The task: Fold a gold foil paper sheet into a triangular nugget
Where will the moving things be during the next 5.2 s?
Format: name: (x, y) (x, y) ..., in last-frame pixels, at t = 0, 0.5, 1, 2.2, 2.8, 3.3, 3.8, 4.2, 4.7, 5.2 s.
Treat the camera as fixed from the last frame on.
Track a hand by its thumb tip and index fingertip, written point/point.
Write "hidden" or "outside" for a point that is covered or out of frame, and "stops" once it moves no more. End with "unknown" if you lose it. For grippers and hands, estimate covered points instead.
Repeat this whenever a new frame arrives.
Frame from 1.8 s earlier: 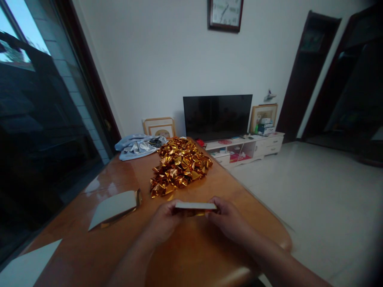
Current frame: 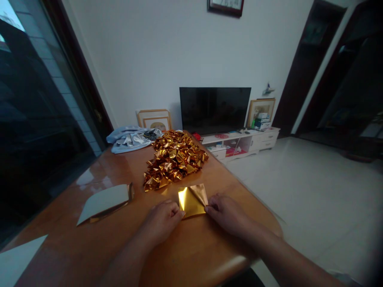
left hand: (183, 212)/(176, 220) (183, 212)/(177, 219) (183, 212)/(178, 218) (190, 222)/(202, 221) (188, 222)/(202, 221) (181, 217)/(193, 217) (181, 216)/(189, 217) (180, 217)/(187, 217) stops
right hand: (208, 208)/(212, 213) (208, 208)/(212, 213) (209, 208)/(212, 212) (212, 209)/(209, 211) (213, 219)/(209, 220) (210, 226)/(198, 222) (204, 228)/(196, 223) (197, 227)/(188, 223) (197, 224)/(187, 220) (216, 221)/(208, 218)

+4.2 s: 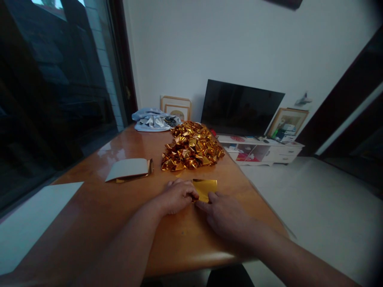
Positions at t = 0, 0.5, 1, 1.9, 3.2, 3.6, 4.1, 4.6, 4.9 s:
gold foil paper sheet: (205, 190) (205, 189) (206, 191) (206, 189) (202, 206) (201, 211) stops
left hand: (191, 198)/(198, 201) (192, 199)/(198, 200) (191, 198)/(197, 199) (195, 202)/(199, 199) (197, 188)/(195, 192) (190, 193)/(189, 197) (189, 193)/(189, 196) (193, 194)/(197, 196) (190, 204)/(194, 210)
right hand: (207, 211)/(198, 206) (208, 209)/(198, 203) (226, 212)/(217, 207) (220, 200)/(217, 201) (214, 192)/(215, 189) (217, 196)/(214, 198) (209, 206)/(207, 207) stops

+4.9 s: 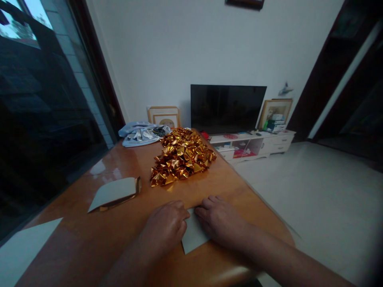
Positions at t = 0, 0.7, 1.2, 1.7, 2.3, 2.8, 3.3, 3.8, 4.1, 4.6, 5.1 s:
gold foil paper sheet: (194, 231) (197, 227) (197, 226) (198, 225) (196, 220) (196, 224) (196, 218) (195, 216) (196, 211) (188, 213) (190, 212)
left hand: (181, 222)/(188, 228) (198, 247)/(189, 225) (197, 245)/(189, 222) (194, 240)/(188, 221) (200, 254)/(189, 222) (200, 259)/(189, 223) (195, 234)/(189, 222) (200, 246)/(189, 222) (194, 220)/(189, 226) (191, 215)/(190, 216) (185, 216)/(187, 210)
right hand: (201, 219)/(201, 218) (216, 232)/(207, 223) (220, 238)/(208, 226) (223, 227)/(212, 225) (222, 248)/(207, 228) (217, 249)/(205, 224) (215, 241)/(205, 211) (212, 228)/(203, 214) (211, 222)/(204, 203) (205, 227)/(193, 214) (203, 234)/(195, 222)

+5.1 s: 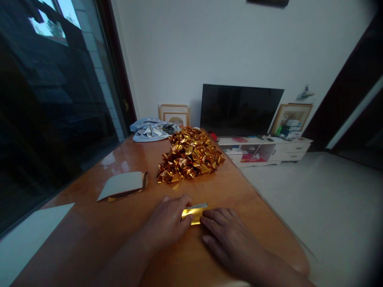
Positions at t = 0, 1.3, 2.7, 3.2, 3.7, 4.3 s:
gold foil paper sheet: (194, 214) (194, 217) (198, 215) (198, 216) (201, 216) (203, 214)
left hand: (189, 217)/(192, 210) (182, 217)/(182, 215) (193, 222)/(197, 226) (191, 223)/(198, 224) (189, 222)/(197, 221) (199, 221)/(196, 218)
right hand: (207, 238)/(199, 224) (207, 241)/(199, 223) (207, 244)/(199, 220) (205, 262)/(197, 221) (209, 259)/(203, 223) (218, 248)/(211, 221)

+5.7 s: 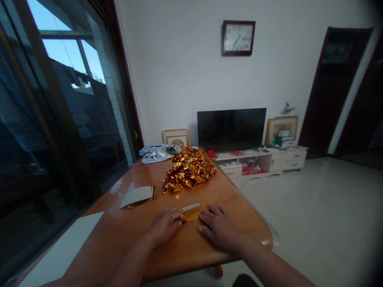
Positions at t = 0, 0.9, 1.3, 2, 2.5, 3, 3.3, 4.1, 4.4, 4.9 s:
gold foil paper sheet: (191, 212) (192, 213) (191, 215) (192, 230) (189, 232) (191, 233) (191, 234) (190, 231) stops
left hand: (180, 224)/(186, 225) (184, 215)/(182, 214) (186, 214)/(184, 211) (186, 237)/(184, 238) (177, 244)/(183, 239) (181, 246)/(186, 246) (181, 246)/(186, 245) (187, 249)/(186, 246) (185, 248)/(186, 246) (178, 248)/(184, 247)
right hand: (201, 229)/(198, 217) (202, 225)/(198, 216) (203, 224)/(198, 217) (198, 245)/(194, 245) (193, 247)/(191, 246) (204, 253)/(195, 242) (199, 254)/(194, 247) (197, 243)/(199, 248) (198, 243)/(197, 247) (197, 235)/(197, 240)

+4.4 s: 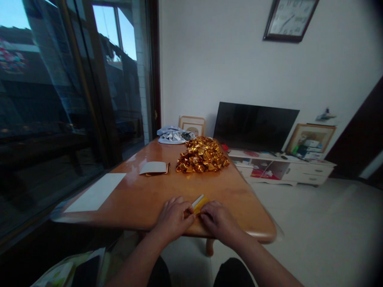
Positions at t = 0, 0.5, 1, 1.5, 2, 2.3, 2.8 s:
left hand: (192, 217)/(193, 215) (186, 215)/(191, 215) (189, 210)/(188, 216) (188, 211)/(188, 214) (188, 211)/(188, 213) (188, 211)/(189, 213) (191, 211)/(198, 209)
right hand: (204, 216)/(202, 219) (203, 210)/(203, 214) (203, 208)/(204, 212) (203, 208)/(203, 211) stops

